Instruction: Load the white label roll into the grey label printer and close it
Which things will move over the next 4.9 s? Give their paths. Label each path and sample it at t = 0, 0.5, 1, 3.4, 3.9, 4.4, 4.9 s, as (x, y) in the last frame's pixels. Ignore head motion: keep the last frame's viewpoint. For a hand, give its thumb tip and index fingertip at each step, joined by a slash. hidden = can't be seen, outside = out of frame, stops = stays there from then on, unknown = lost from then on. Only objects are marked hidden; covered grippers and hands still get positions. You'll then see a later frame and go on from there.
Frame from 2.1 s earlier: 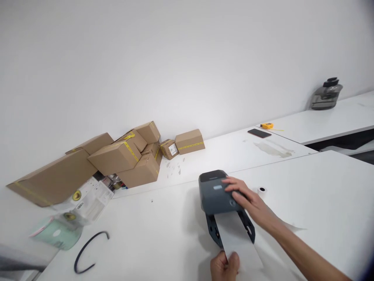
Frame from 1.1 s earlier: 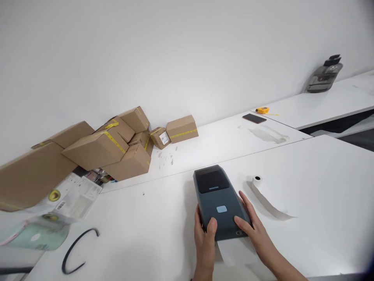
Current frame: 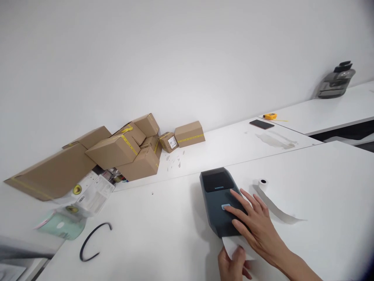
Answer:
grey label printer: (223, 203) (224, 204) (225, 202) hidden (217, 191) (222, 193) (221, 193)
large white label roll: (227, 212) (227, 212) (227, 212) (219, 196) (223, 190) (250, 180) (243, 180)
left hand: (240, 245)/(243, 245) (207, 225)/(202, 212) (190, 196)/(191, 184) unknown
right hand: (235, 221)/(225, 210) (238, 221)/(229, 205) (241, 188)/(229, 171) (222, 204)/(207, 190) (236, 202)/(214, 186) (257, 189)/(243, 174) (267, 179)/(255, 169)

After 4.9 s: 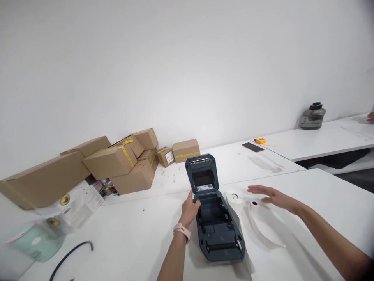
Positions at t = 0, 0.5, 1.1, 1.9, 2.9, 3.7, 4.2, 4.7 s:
grey label printer: (213, 212) (213, 212) (213, 214) (210, 209) (214, 214) (215, 223) stops
small white paper roll: (254, 206) (233, 208) (212, 211) (211, 218) stops
left hand: (199, 201)/(194, 190) (198, 201)/(193, 190) (203, 202)/(192, 192) (217, 243)/(222, 248) (221, 271)/(229, 271) (224, 269)/(217, 249) (216, 258)/(215, 240) (212, 265)/outside

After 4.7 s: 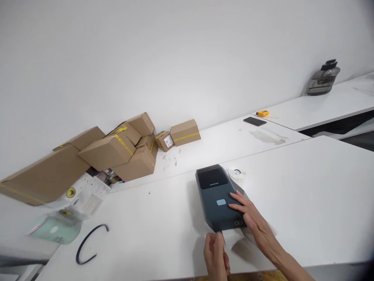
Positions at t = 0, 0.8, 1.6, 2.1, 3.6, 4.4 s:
grey label printer: (219, 199) (217, 198) (217, 195) (215, 189) stops
large white label roll: (237, 175) (237, 175) (237, 175) (237, 175) (237, 175) (225, 172)
small white paper roll: (216, 195) (216, 195) (216, 195) (216, 195) (250, 190) hidden
left hand: (218, 235)/(225, 251) (206, 232)/(200, 220) (182, 187)/(183, 180) (203, 183)/(197, 177) (200, 184)/(192, 174) (199, 184)/(193, 175)
right hand: (242, 215)/(229, 206) (227, 212)/(219, 202) (223, 166)/(213, 155) (206, 128)/(204, 129) (253, 190)/(248, 186) (228, 185)/(214, 171)

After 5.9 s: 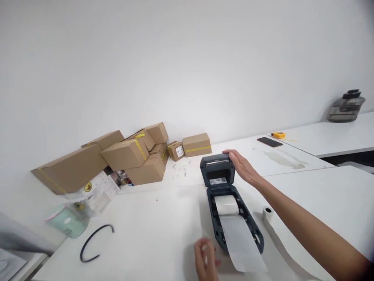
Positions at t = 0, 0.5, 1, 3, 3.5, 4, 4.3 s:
grey label printer: (228, 205) (232, 212) (232, 214) (232, 216) (233, 215) (232, 209) (232, 207)
left hand: (207, 234)/(209, 236) (247, 261)/(253, 275) unknown
right hand: (230, 153)/(222, 152) (251, 218)/(240, 206) (253, 229)/(242, 216) (245, 229)/(233, 218) (261, 226)/(249, 209) (257, 221)/(243, 202) (237, 177)/(230, 164)

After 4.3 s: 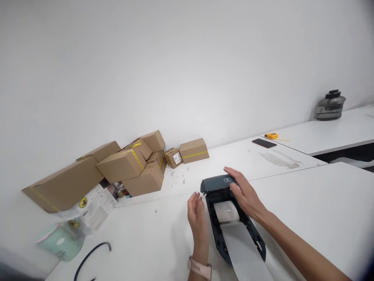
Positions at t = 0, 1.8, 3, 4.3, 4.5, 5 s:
large white label roll: (226, 212) (255, 189) (245, 194) stops
left hand: (201, 202)/(197, 193) (214, 206)/(209, 192) (214, 206)/(211, 195) (237, 246)/(240, 237) (240, 254)/(247, 254) (245, 273)/(254, 269)
right hand: (232, 184)/(225, 171) (263, 199)/(243, 183) unknown

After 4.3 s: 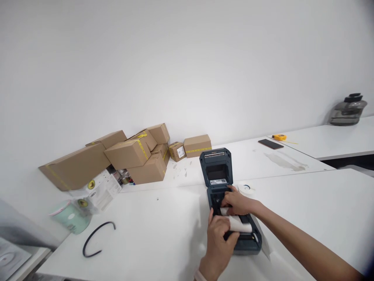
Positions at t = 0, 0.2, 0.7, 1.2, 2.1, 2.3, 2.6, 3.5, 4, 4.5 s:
grey label printer: (227, 205) (227, 205) (227, 204) (230, 211) (229, 212) (229, 212) (231, 213) (229, 213) (230, 209) (227, 207)
left hand: (234, 235)/(238, 227) (237, 242)/(243, 242) (239, 259)/(248, 257) (237, 262)/(247, 260) (235, 251)/(230, 231) (237, 252)/(235, 234) (244, 258)/(251, 264) (218, 234)/(209, 218) (199, 198)/(199, 191) (218, 196)/(209, 189)

